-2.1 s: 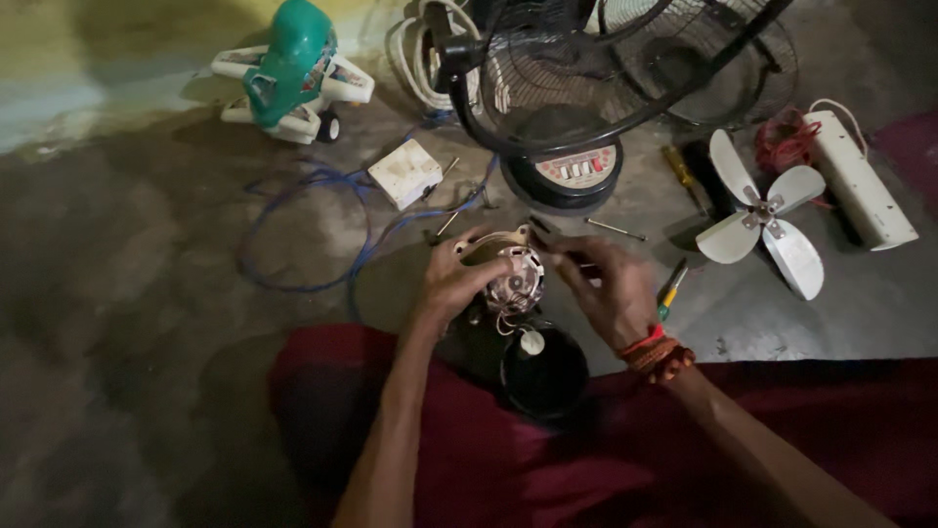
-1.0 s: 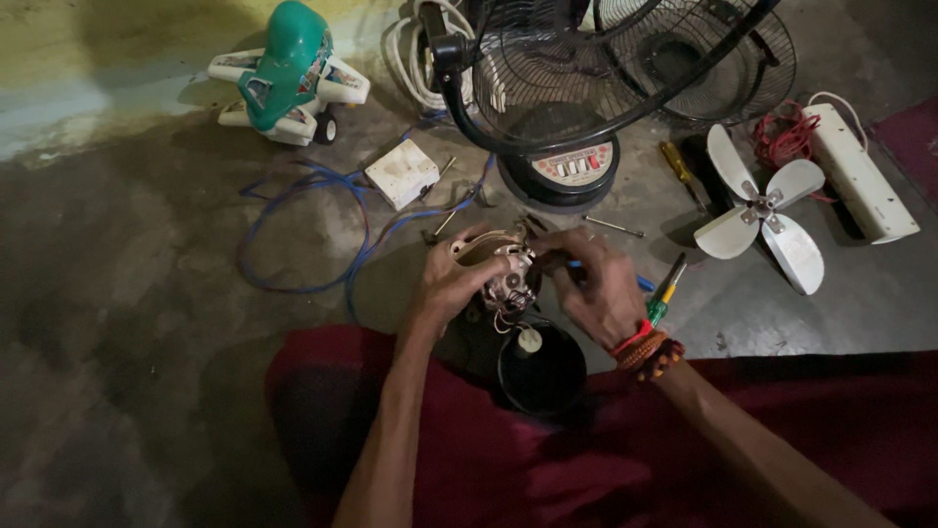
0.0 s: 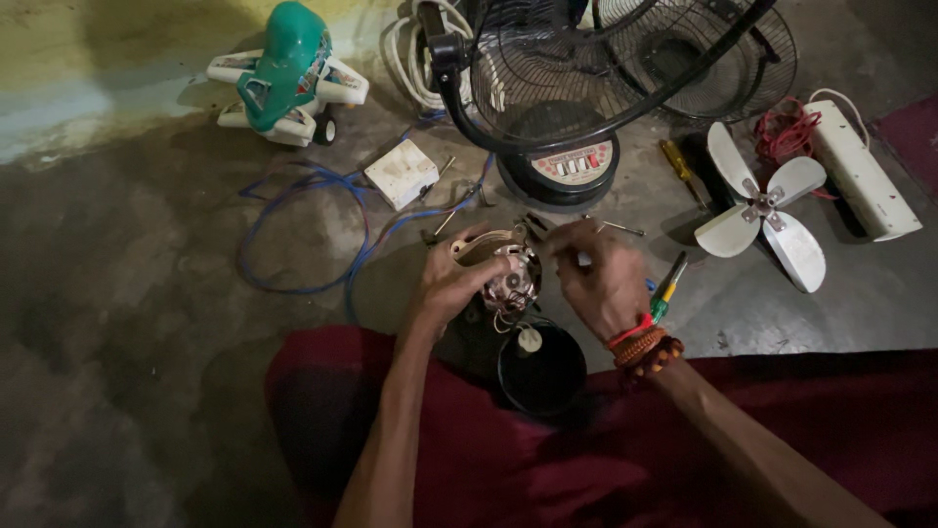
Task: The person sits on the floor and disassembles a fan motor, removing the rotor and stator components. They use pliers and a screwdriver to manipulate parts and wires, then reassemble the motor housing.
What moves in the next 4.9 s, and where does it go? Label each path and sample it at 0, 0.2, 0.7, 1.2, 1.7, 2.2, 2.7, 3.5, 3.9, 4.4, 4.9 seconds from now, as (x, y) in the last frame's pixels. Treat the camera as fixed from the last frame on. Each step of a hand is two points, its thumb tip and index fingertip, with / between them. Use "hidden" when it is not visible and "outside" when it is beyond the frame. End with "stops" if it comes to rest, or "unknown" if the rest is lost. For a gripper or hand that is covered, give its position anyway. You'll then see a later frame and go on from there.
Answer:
left hand: (508, 266)/(489, 228) (511, 265)/(491, 229) (511, 265)/(488, 229) (510, 264)/(499, 234) (508, 264)/(500, 234) (507, 263)/(489, 227) (506, 265)/(495, 234) (510, 271)/(496, 238) (508, 271)/(497, 240) stops
right hand: (569, 255)/(548, 248) (568, 249)/(545, 247) (571, 247)/(550, 235) (547, 261)/(532, 240) (528, 256)/(533, 242) (528, 265)/(536, 242) (531, 267)/(534, 242) (535, 273)/(528, 239) (529, 266)/(525, 236) (532, 267)/(524, 238) (532, 270)/(534, 241)

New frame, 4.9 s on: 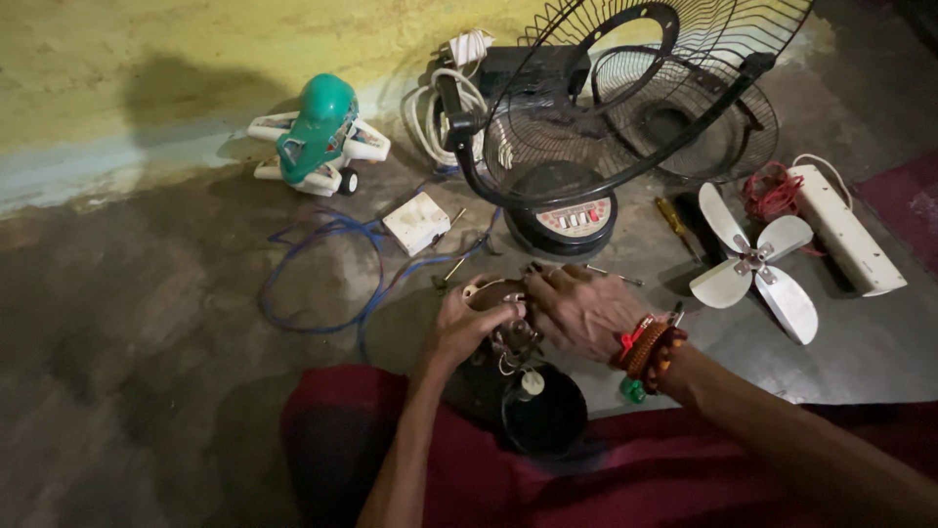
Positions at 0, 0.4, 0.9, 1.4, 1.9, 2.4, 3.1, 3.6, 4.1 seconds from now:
blue-handled pliers: hidden hidden hidden hidden hidden hidden (579, 306) (595, 326) (587, 352)
left hand: (515, 312)/(509, 288) (515, 310)/(509, 284) (514, 311)/(501, 278) (513, 310)/(505, 279) (513, 311)/(505, 279) (517, 311)/(503, 281) (513, 311)/(501, 276) (518, 306)/(508, 274) (516, 310)/(492, 263)
right hand: (537, 312)/(540, 286) (536, 310)/(529, 280) (530, 308)/(533, 287) (537, 305)/(542, 289) (537, 304)/(546, 282) (538, 311)/(537, 280) (575, 340)/(596, 294) (596, 343)/(582, 340) (604, 357)/(580, 353)

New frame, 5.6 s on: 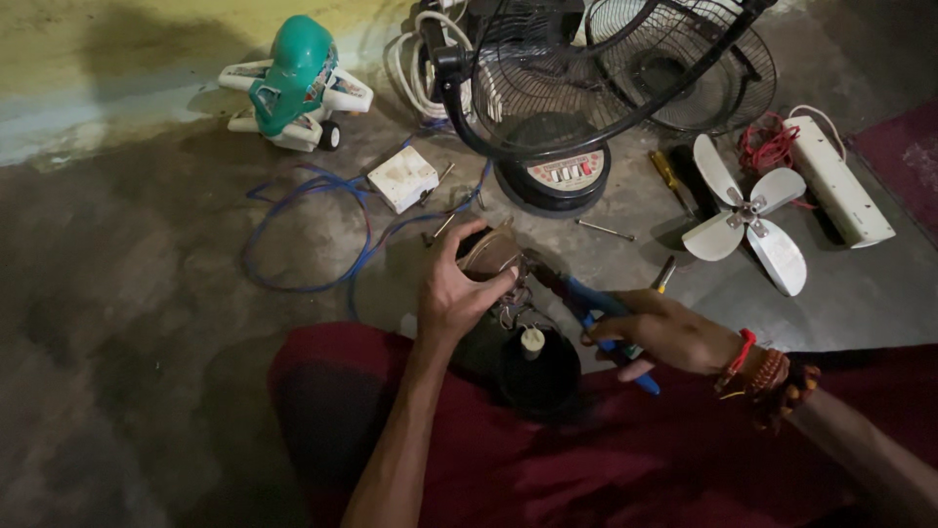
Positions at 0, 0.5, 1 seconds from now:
right hand: (592, 325)/(588, 310) (601, 322)/(586, 305) (595, 310)/(571, 343)

